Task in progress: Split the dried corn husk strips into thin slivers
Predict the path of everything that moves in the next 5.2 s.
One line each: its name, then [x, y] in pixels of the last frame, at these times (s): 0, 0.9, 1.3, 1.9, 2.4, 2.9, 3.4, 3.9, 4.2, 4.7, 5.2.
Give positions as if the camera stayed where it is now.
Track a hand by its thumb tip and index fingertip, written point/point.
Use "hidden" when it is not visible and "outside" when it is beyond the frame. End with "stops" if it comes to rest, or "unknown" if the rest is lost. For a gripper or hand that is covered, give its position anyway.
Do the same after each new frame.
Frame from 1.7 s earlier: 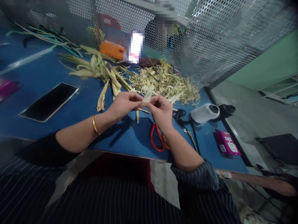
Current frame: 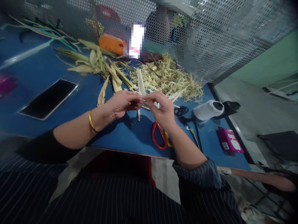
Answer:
pale corn husk strip: [141, 84] [146, 84] [147, 92] [149, 84] [145, 82] [149, 82] [148, 84] [147, 84] [150, 84] [147, 85] [150, 86]
left hand: [145, 99]/[142, 101] [150, 98]/[146, 101] [152, 100]/[144, 104] [149, 99]/[145, 98] [149, 97]/[143, 98] [152, 97]/[146, 98] [150, 98]/[146, 99] [149, 97]/[146, 99] [151, 97]/[147, 98] [149, 96]/[145, 100] [150, 98]/[146, 98]
right hand: [148, 102]/[144, 102] [147, 99]/[150, 98] [147, 100]/[150, 102] [147, 99]/[153, 99] [150, 98]/[147, 100] [150, 97]/[153, 99] [150, 98]/[151, 100] [151, 98]/[150, 101] [151, 98]/[152, 99] [150, 99]/[149, 100] [149, 97]/[153, 98]

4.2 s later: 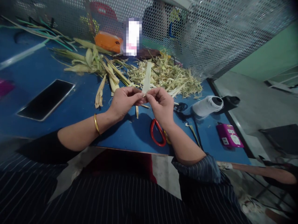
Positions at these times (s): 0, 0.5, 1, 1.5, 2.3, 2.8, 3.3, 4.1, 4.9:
pale corn husk strip: [147, 81] [144, 82] [146, 83] [143, 83] [145, 85] [144, 85] [147, 86] [148, 87] [147, 89]

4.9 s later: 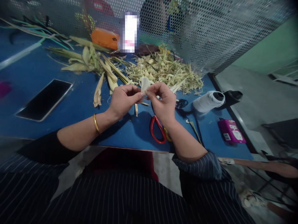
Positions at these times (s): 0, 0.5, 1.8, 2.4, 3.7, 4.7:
pale corn husk strip: [145, 86] [143, 86] [143, 90] [144, 92] [143, 94] [143, 95]
right hand: [148, 91]/[149, 93] [147, 93]/[148, 96] [147, 91]/[148, 94] [145, 92]/[150, 91] [144, 93]/[146, 95] [147, 96]/[145, 98]

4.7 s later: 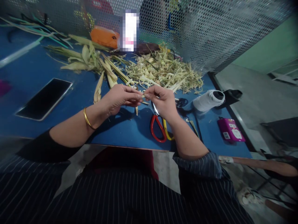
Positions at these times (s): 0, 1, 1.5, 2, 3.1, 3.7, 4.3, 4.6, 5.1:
pale corn husk strip: [143, 94] [140, 92] [142, 90] [142, 92] [142, 94] [141, 86] [138, 84] [140, 86] [144, 93]
red and yellow handled scissors: [158, 120] [160, 117] [166, 115] [167, 116] [162, 120] [163, 119] [167, 121] [166, 122] [170, 103]
left hand: [146, 97]/[143, 97] [143, 93]/[140, 95] [142, 92]/[140, 94] [143, 94]/[141, 93] [145, 97]/[141, 96] [144, 87]/[140, 88] [141, 86]/[138, 88] [142, 88]/[142, 86] [147, 92]/[141, 93]
right hand: [147, 95]/[145, 97] [162, 125]/[165, 116] [170, 124]/[172, 108] [160, 131]/[164, 111] [155, 128]/[158, 118] [157, 131]/[159, 116] [164, 129]/[167, 117] [162, 131]/[166, 118] [156, 113]/[168, 101]

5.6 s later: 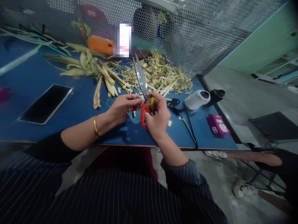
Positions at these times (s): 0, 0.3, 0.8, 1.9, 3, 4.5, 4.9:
pale corn husk strip: [142, 99] [142, 100] [145, 102] [141, 98] [137, 89] [138, 92] [140, 94]
red and yellow handled scissors: [146, 100] [147, 101] [151, 101] [156, 100] [153, 113] [156, 121] [156, 119]
left hand: [146, 99]/[143, 101] [145, 100]/[143, 101] [145, 104]/[143, 99] [145, 99]/[141, 99] [139, 89]/[137, 91] [140, 91]/[137, 93] [142, 94]/[138, 96]
right hand: [145, 108]/[150, 95] [145, 108]/[150, 95] [144, 105]/[152, 97] [148, 106]/[155, 95] [146, 120]/[149, 109] [160, 128]/[157, 118] [186, 105]/[182, 104]

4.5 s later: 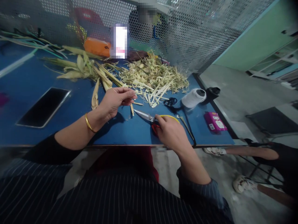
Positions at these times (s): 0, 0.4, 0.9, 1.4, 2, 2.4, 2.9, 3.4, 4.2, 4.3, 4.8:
pale corn husk strip: [135, 92] [137, 94] [139, 99] [149, 102] [143, 99] [140, 96] [142, 96] [143, 97] [138, 98] [139, 98] [149, 93]
red and yellow handled scissors: [154, 120] [155, 119] [155, 119] [155, 119] [155, 120] [159, 119] [177, 117] [170, 112] [167, 122] stops
white thread spool: [194, 98] [194, 98] [194, 98] [193, 100] [182, 96] stops
left hand: [137, 91]/[135, 93] [139, 94]/[136, 96] [142, 98]/[138, 102] [151, 101]/[148, 105] [143, 99]/[141, 101] stops
right hand: [158, 127]/[156, 118] [183, 103]/[180, 103] [183, 96]/[179, 99] [155, 107]/[153, 109] [161, 125]/[163, 112] [169, 129]/[162, 113] [184, 117]/[172, 119] [165, 114]/[168, 114] [142, 98]/[140, 98] [142, 98]/[140, 98] [150, 92]/[147, 96]

